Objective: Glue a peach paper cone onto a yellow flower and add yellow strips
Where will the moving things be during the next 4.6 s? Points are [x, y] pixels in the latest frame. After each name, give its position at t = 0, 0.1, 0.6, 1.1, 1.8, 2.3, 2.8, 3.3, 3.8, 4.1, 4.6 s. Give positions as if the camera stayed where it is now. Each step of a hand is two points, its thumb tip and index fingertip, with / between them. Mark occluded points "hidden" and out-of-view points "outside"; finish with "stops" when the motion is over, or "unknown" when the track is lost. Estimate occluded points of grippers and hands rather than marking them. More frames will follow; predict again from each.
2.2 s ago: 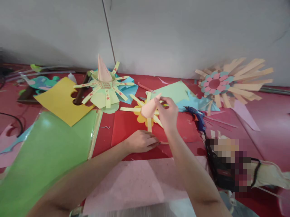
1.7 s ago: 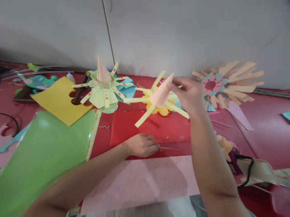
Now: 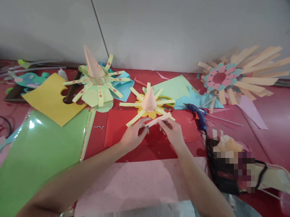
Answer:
peach paper strip: [159, 119] [161, 118] [158, 125] [155, 127] [156, 124] [150, 124] [150, 124] [150, 124] [150, 124] [150, 124] [149, 122]
left hand: [146, 127]/[150, 120] [145, 126]/[149, 121] [146, 129]/[150, 120] [141, 126]/[147, 119] [140, 125]/[146, 119] [137, 122]/[142, 119] [129, 120]/[139, 117] [145, 130]/[150, 127] [149, 131]/[153, 125] [152, 136]/[156, 130] [152, 136]/[152, 133]
right hand: [158, 120]/[158, 124] [162, 119]/[160, 122] [158, 123]/[160, 126] [154, 124]/[156, 127] [157, 120]/[159, 126] [169, 116]/[168, 113] [165, 118]/[167, 111] [164, 118]/[164, 113] [176, 114]/[175, 111] [204, 114]/[207, 113] [193, 115]/[201, 117]

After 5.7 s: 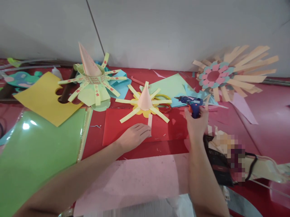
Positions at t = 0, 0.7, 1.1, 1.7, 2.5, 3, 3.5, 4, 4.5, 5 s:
peach paper strip: [150, 124] [150, 132] [150, 132] [150, 132] [150, 132] [150, 132] [152, 129] [152, 128] [152, 130] [148, 125]
blue hot glue gun: [192, 103] [167, 108] [166, 108] [166, 108] [166, 108] [201, 104] [190, 106] stops
left hand: [149, 134]/[150, 135] [145, 125]/[147, 117] [145, 124]/[147, 118] [145, 125]/[146, 119] [145, 124]/[147, 119] [144, 125]/[146, 123] [152, 141]/[148, 140] [152, 146]/[147, 142] [148, 145]/[146, 142] [143, 126]/[139, 127]
right hand: [186, 109]/[197, 107] [168, 115]/[172, 110] [168, 115]/[171, 110] [169, 116]/[172, 110] [170, 116]/[171, 110] [193, 109]/[198, 111] [189, 109]/[195, 111] [192, 108]/[193, 108] [167, 112]/[167, 113] [165, 112]/[165, 118]

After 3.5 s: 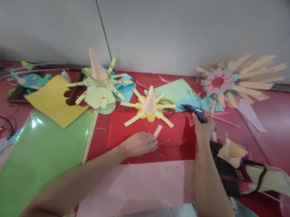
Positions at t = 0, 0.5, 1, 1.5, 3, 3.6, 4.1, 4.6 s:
peach paper strip: [156, 133] [156, 132] [156, 134] [153, 130] [152, 124] stops
left hand: [157, 145]/[152, 144] [157, 151]/[151, 146] [152, 150]/[150, 146] [148, 130]/[144, 131] [154, 137]/[150, 138] [149, 129]/[150, 129] [149, 129]/[150, 120] [149, 128]/[148, 120]
right hand: [193, 114]/[200, 116] [198, 113]/[198, 114] [173, 117]/[171, 118] [171, 117]/[170, 123] [155, 119]/[154, 121] [154, 118]/[153, 120] stops

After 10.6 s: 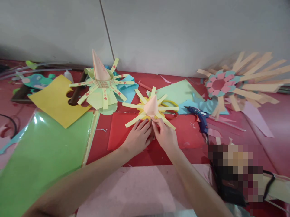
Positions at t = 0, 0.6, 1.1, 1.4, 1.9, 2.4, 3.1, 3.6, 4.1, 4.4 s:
yellow paper flower with peach cone and yellow strips: [151, 107] [152, 108] [152, 108] [152, 109] [151, 108] [151, 108] [153, 102] [149, 104] stops
peach paper strip: [152, 129] [154, 130] [154, 131] [154, 132] stops
left hand: [151, 135]/[154, 127] [152, 135]/[155, 126] [152, 135]/[156, 125] [152, 135]/[155, 126] [155, 132]/[155, 127] [153, 93]/[154, 87] [158, 87]/[160, 87] [141, 106]/[144, 101] [147, 128]/[151, 115] [146, 131]/[149, 117]
right hand: [154, 123]/[152, 121] [170, 119]/[167, 116] [164, 119]/[162, 117] [163, 120]/[160, 119] [174, 116]/[165, 114] [174, 118]/[163, 124] [188, 117]/[173, 121] [201, 118]/[204, 114] [196, 117]/[205, 118] [196, 117]/[204, 118]

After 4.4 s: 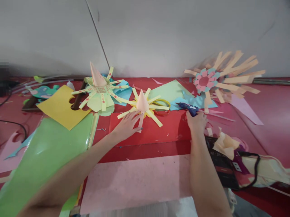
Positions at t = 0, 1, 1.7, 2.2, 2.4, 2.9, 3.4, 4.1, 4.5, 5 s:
blue hot glue gun: [189, 108] [190, 110] [182, 104] [168, 111] [166, 112] [165, 112] [163, 113] stops
left hand: [141, 127]/[143, 115] [144, 99]/[145, 94] [142, 125]/[143, 117] [146, 131]/[146, 120] [145, 130]/[147, 120] [146, 131]/[147, 122] [146, 130]/[147, 126] stops
right hand: [187, 112]/[195, 113] [189, 114]/[194, 113] [180, 110]/[186, 110] [164, 117]/[173, 113] [163, 118]/[171, 113] [162, 118]/[170, 113] [162, 118]/[167, 114] stops

